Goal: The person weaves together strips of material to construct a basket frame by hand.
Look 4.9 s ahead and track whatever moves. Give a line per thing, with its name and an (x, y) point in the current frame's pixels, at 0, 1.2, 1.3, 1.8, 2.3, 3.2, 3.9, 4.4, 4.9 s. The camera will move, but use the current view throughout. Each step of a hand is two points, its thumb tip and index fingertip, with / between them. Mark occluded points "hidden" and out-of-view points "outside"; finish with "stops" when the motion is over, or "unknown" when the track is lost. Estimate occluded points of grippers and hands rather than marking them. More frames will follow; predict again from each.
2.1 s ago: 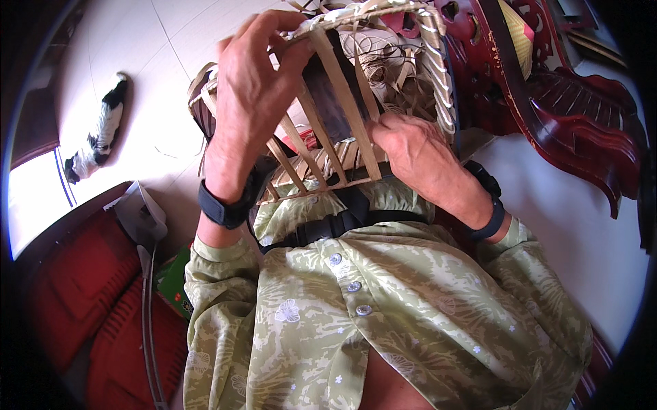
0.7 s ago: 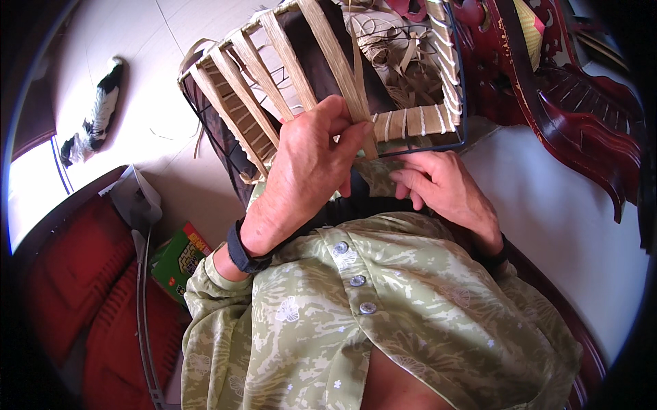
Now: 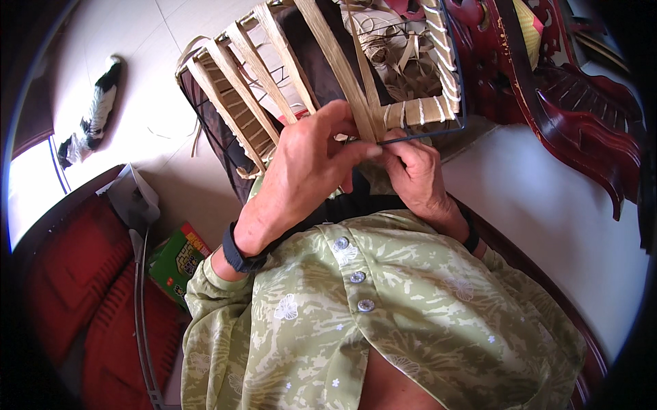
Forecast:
wire basket frame with woven strips: (320, 77) (323, 76) (322, 77) (319, 50) (315, 20) (306, 34) (304, 36) (309, 32) (300, 27)
long flat tan weaving strip: (374, 125) (367, 140) (365, 143) (372, 111) (383, 202) (397, 135) (370, 75) (395, 127) (373, 109)
left hand: (367, 139)/(359, 135) (346, 157)/(363, 145) (343, 169)/(372, 147) (351, 143)/(367, 124) (331, 87)/(342, 77) (328, 102)/(344, 88) stops
right hand: (372, 153)/(371, 142) (365, 163)/(362, 170) (364, 166)/(360, 171) (364, 151)/(376, 148) (395, 265)/(426, 252) (437, 126)/(436, 144) (376, 106)/(381, 102) (451, 145)/(454, 143) (405, 117)/(408, 117)

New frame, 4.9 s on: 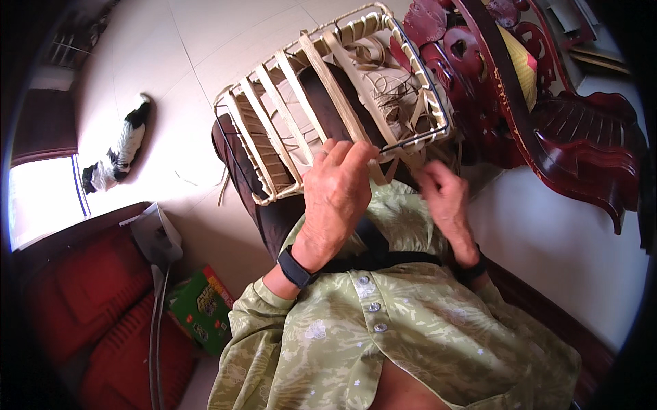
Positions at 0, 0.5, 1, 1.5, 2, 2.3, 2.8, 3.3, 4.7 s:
long flat tan weaving strip: (392, 169) (388, 167) (440, 163) (406, 164) (426, 170) (390, 169) (400, 167) (380, 174) (373, 184)
left hand: (359, 166)/(372, 155) (358, 160)/(371, 152) (354, 160)/(371, 150) (360, 160)/(372, 152) (355, 159)/(370, 149) (360, 157)/(372, 150) (361, 160)/(373, 152) (358, 158)/(372, 150) (360, 158)/(364, 134)
right hand: (420, 175)/(423, 175) (404, 174)/(408, 163) (473, 173)/(475, 174) (450, 160)/(448, 164) (466, 168)/(462, 171) (448, 160)/(447, 156) (488, 172)/(490, 174) (401, 167)/(406, 168) (372, 209)/(384, 201)

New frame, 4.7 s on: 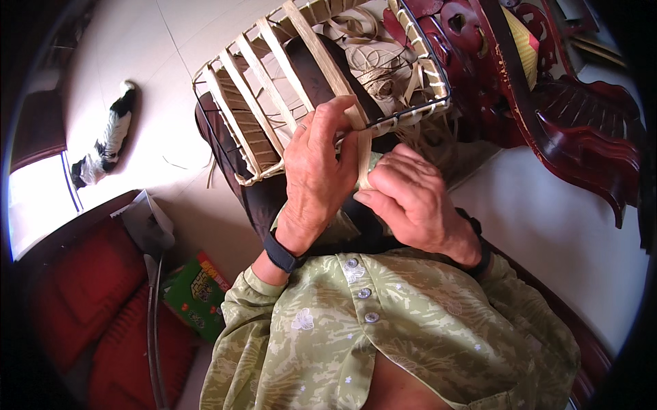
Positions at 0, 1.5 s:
left hand: (350, 136)/(354, 109) (334, 145)/(334, 138)
right hand: (363, 192)/(377, 184) (368, 118)/(365, 116)

